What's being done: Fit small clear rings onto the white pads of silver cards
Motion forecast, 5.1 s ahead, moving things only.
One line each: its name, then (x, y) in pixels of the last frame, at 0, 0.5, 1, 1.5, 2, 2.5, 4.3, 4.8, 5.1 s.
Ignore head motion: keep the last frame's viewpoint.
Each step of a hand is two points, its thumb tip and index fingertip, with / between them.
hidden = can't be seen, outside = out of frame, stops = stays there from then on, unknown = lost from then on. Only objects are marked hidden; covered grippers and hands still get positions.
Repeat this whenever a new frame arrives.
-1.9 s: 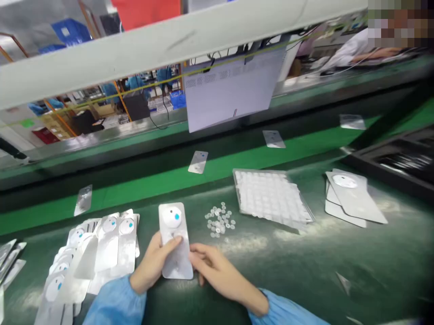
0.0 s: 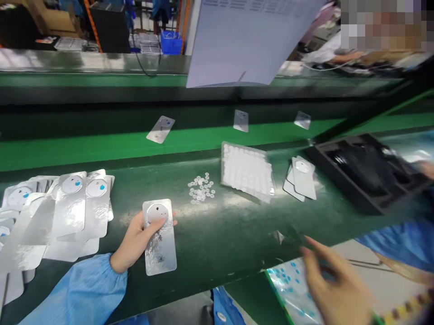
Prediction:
silver card with white pad: (159, 237) (160, 237) (161, 237) (163, 243) (164, 241) (163, 243) (301, 169) (311, 159) (310, 160)
small stack of silver cards: (301, 179) (301, 179) (301, 179) (301, 179) (301, 179) (301, 179) (301, 179) (310, 166) (312, 165)
left hand: (167, 217)/(169, 211) (164, 215)/(165, 205) (164, 221)/(157, 198) (174, 232)/(178, 226) (176, 234)/(172, 213) (174, 234)/(149, 191) unknown
right hand: (294, 247)/(289, 237) (204, 254)/(201, 231) (190, 260)/(196, 273) (167, 229)/(177, 240) (168, 224)/(174, 234) (168, 221)/(173, 231) (292, 165)/(314, 171) (309, 155)/(315, 154) (323, 144)/(325, 145)

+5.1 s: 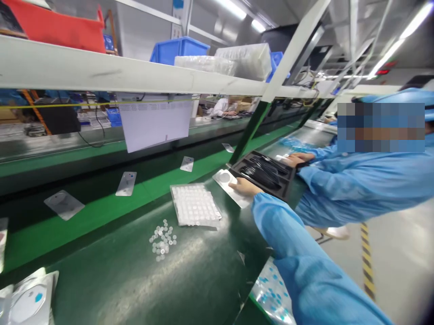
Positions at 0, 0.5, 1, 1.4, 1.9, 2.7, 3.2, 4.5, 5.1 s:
silver card with white pad: hidden (108, 317) outside outside outside outside outside (216, 248) hidden
right hand: (230, 174)/(233, 174) (123, 321)/outside (126, 307)/(119, 308) (124, 304)/(114, 302) (121, 304)/(118, 314) (133, 315)/(123, 306) (129, 305)/(122, 312) (221, 243)/(222, 252) unknown

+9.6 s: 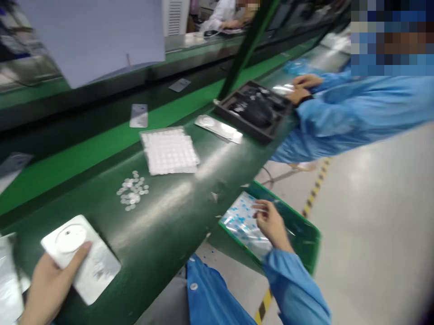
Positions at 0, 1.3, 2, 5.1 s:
silver card with white pad: (81, 258) (94, 259) (99, 276) hidden
left hand: (89, 241)/(80, 234) (86, 248)/(63, 230) (101, 260)/(104, 250) unknown
right hand: (247, 202)/(250, 198) (154, 310)/(145, 311) (90, 261)/(105, 266) (65, 258)/(78, 248)

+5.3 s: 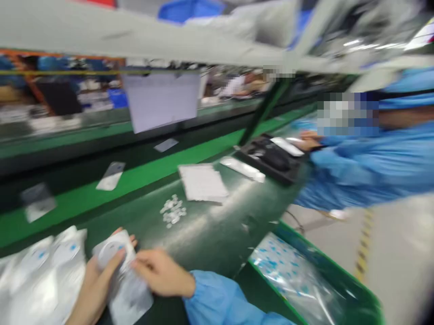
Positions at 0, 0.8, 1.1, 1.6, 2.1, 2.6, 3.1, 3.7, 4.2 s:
silver card with white pad: (123, 278) (135, 292) (136, 293) (133, 293) (137, 289) (138, 283) (137, 280) (131, 293) (127, 291)
left hand: (132, 250)/(127, 237) (131, 261)/(138, 245) (130, 260)/(139, 244) (126, 259)/(138, 243) (126, 252)/(136, 240) (124, 252)/(124, 240) (135, 265)/(112, 238) (146, 273)/(151, 262) (144, 270)/(146, 263)
right hand: (125, 274)/(139, 282) (143, 262)/(135, 259) (140, 262)/(135, 262) (148, 252)/(150, 258) (259, 231)/(255, 226) outside/(180, 295) (171, 269)/(167, 278) (141, 271)/(146, 254) (135, 271)/(147, 274)

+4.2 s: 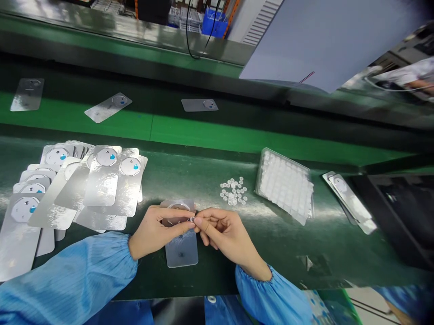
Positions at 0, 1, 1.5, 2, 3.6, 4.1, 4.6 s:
silver card with white pad: (180, 235) (176, 231) (188, 165) (200, 103) stops
silver card with white pad: (108, 107) (108, 107) (108, 107) (75, 87) (169, 223) (175, 222) hidden
left hand: (194, 225)/(198, 219) (186, 210)/(174, 181) (141, 114)/(130, 96) (109, 92)/(113, 97) (176, 192)/(184, 202) (178, 190)/(182, 195) unknown
right hand: (193, 223)/(196, 229) (192, 207)/(196, 219) unknown

